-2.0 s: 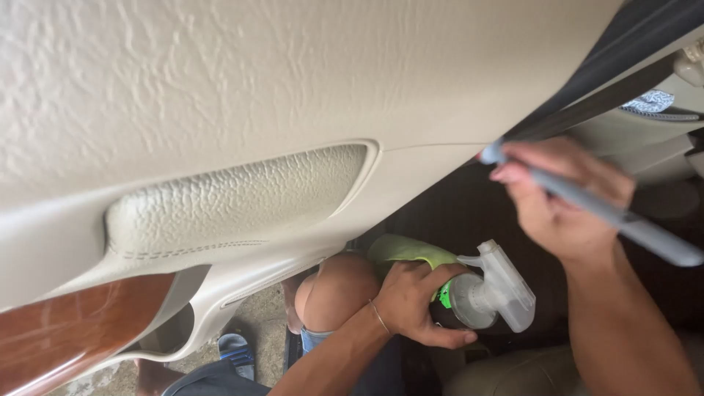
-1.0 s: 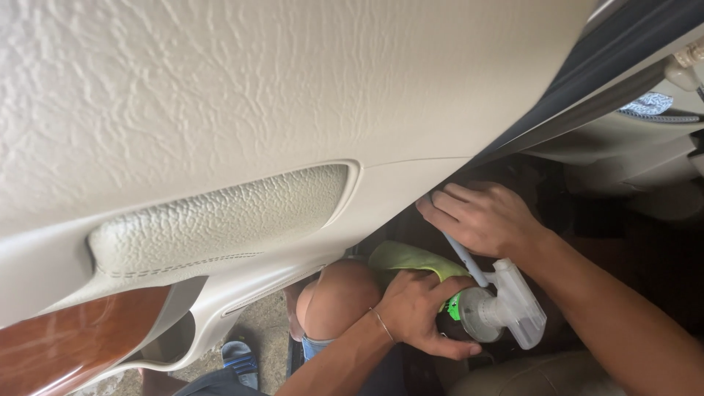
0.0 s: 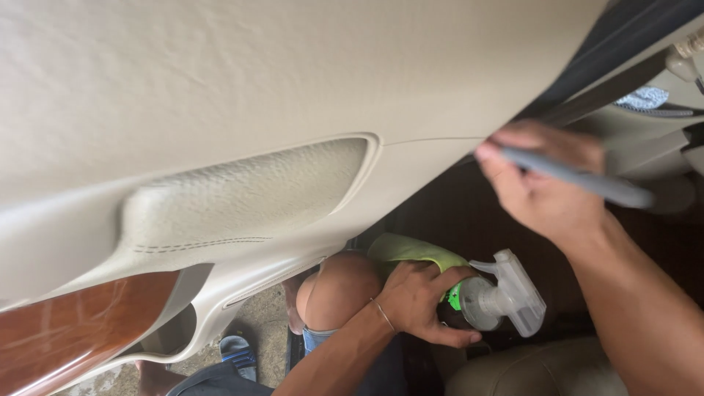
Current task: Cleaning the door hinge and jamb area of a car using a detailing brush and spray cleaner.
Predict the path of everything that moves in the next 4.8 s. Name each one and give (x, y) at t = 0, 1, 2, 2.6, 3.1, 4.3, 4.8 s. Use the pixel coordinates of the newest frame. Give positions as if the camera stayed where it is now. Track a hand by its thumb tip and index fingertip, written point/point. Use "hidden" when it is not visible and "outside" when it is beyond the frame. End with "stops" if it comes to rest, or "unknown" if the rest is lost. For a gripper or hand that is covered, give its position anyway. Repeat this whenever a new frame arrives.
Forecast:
grey detailing brush with red collar: (533, 162) (504, 164) (540, 217) (446, 238) (455, 257) (434, 225) (388, 238)
spray bottle with clear trigger head: (482, 301) (482, 304) (450, 283) (449, 284) (449, 291) (424, 331) (440, 330)
lime green microfiber cloth: (411, 251) (416, 252) (407, 245) (407, 250) (405, 251) (457, 348) (357, 361)
left hand: (476, 336)/(471, 271) (478, 335)/(474, 272) (456, 313)/(447, 258) (450, 322)/(456, 274) (449, 327)/(452, 281) (391, 340)/(463, 325) unknown
right hand: (487, 145)/(488, 152) (454, 147)/(459, 164) (517, 198)/(494, 176) (439, 315)/(432, 236) (437, 312)/(433, 250) (413, 212)/(420, 201) (379, 227)/(392, 220)

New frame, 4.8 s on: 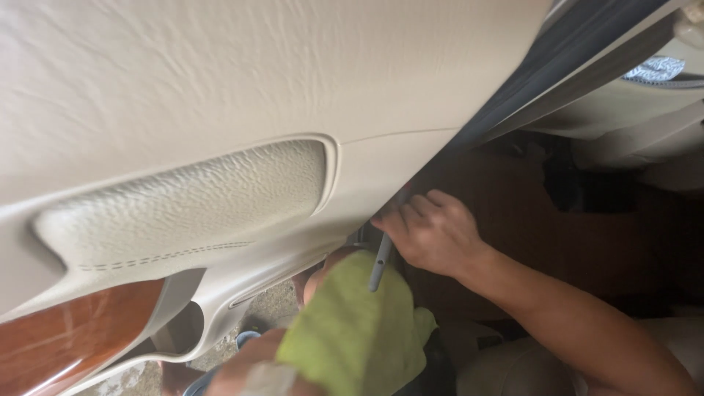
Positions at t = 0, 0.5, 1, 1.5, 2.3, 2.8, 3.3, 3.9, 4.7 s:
grey detailing brush with red collar: (388, 233) (407, 202) (558, 328) (461, 260) (440, 229) (417, 235) (411, 280) (487, 280) (494, 240)
spray bottle with clear trigger head: (440, 328) (461, 328) (495, 328) (311, 316) (350, 364) (348, 299) (256, 375) (401, 348) (363, 290)
lime green microfiber cloth: (360, 359) (281, 372) (470, 196) (390, 247) (338, 271) (338, 271) (356, 274) (369, 258) (369, 258)
right hand: (378, 222)/(391, 214) (390, 194)/(398, 196) (490, 310)/(492, 244) (435, 270)/(442, 261) (420, 221)/(429, 213) (396, 237)/(388, 225) (392, 277)/(391, 279) (476, 288)/(459, 260) (478, 229)/(475, 213)

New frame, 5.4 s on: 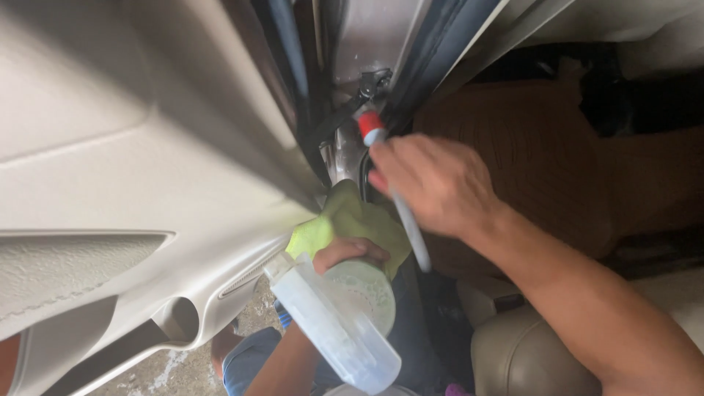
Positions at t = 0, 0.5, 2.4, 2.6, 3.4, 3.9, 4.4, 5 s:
grey detailing brush with red collar: (392, 184) (415, 172) hidden (483, 151) (408, 177) (531, 176) (430, 234) (447, 212)
spray bottle with clear trigger head: (347, 310) (359, 299) (353, 347) (308, 335) (260, 351) (270, 380) (283, 340) (303, 327)
left hand: (357, 299)/(366, 250) (375, 330)/(368, 250) (367, 339)/(372, 244) (309, 310)/(333, 253) (295, 387)/(272, 269) outside/(277, 293) (300, 388)/(290, 266) (313, 367)/(345, 285)
right hand: (372, 166)/(376, 153) (386, 158)/(391, 137) unknown

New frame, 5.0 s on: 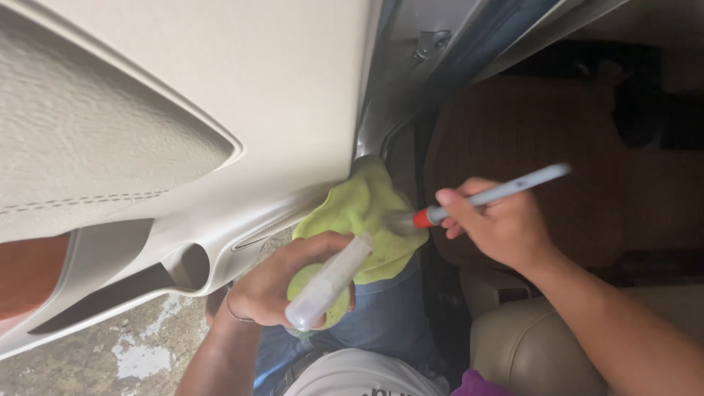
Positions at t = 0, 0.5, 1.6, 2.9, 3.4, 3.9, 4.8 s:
grey detailing brush with red collar: (473, 201) (458, 207) (461, 199) (529, 177) (442, 169) (455, 153) (451, 174)
spray bottle with clear trigger head: (321, 291) (321, 300) (321, 306) (393, 266) (354, 295) (339, 292) (347, 312)
left hand: (329, 331)/(365, 258) (325, 333)/(356, 263) (324, 341)/(355, 269) (408, 309)/(406, 216) (367, 331)/(376, 245) (361, 314)/(372, 249) (357, 337)/(372, 271)
right hand: (460, 184)/(455, 200) (445, 218)/(432, 202) (435, 207)/(430, 210) (501, 158)/(499, 150) (424, 150)/(425, 130) (431, 95)/(462, 118) (433, 174)/(428, 197)

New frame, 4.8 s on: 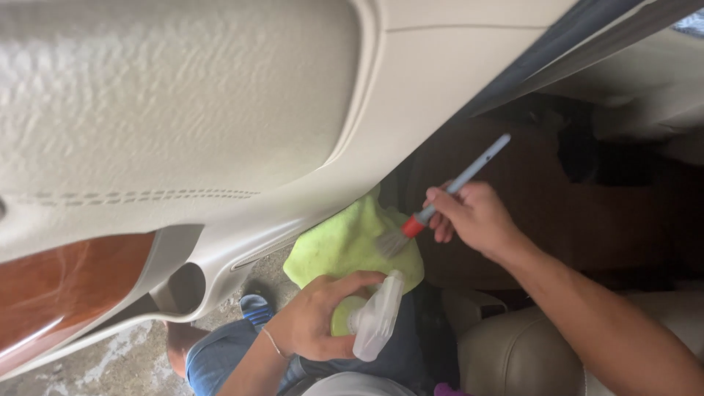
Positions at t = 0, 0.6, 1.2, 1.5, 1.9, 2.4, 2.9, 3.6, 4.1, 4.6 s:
grey detailing brush with red collar: (447, 194) (500, 142) (486, 154) (446, 197) (402, 180) (456, 171) (439, 211) (452, 190) (424, 168) (394, 186)
right hand: (431, 193)/(425, 214) (483, 123)/(477, 112) (467, 94)/(480, 115) (436, 184)/(436, 169) (402, 166)/(408, 165) (448, 153)/(455, 147) (427, 204)/(440, 192) (440, 181)/(445, 165) (414, 158)/(424, 143) (388, 186)/(385, 181)

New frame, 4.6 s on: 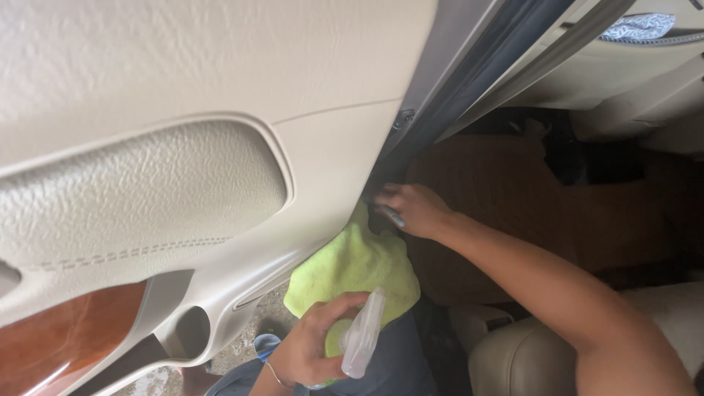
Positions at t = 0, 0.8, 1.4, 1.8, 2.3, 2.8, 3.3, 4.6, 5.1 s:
grey detailing brush with red collar: (386, 209) (366, 208) (368, 213) (352, 199) (358, 201) (413, 200) (402, 191) (464, 143) (519, 152)
spray bottle with clear trigger head: (352, 338) (361, 325) (361, 317) (353, 314) (351, 315) (354, 325) (348, 339) stops
left hand: (363, 358)/(372, 298) (373, 343)/(382, 293) (373, 334)/(376, 295) (365, 325)/(369, 303) (364, 330)/(368, 302) (365, 352)/(377, 296) (359, 355)/(368, 298) (358, 353)/(364, 293) (364, 356)/(368, 296)
right hand: (380, 210)/(377, 205) (376, 207)/(368, 215) (376, 217)/(372, 224) (367, 204)/(349, 191) (369, 209)/(359, 201) (406, 184)/(406, 174) (395, 186)/(394, 172) (448, 111)/(459, 106) (502, 121)/(502, 90)

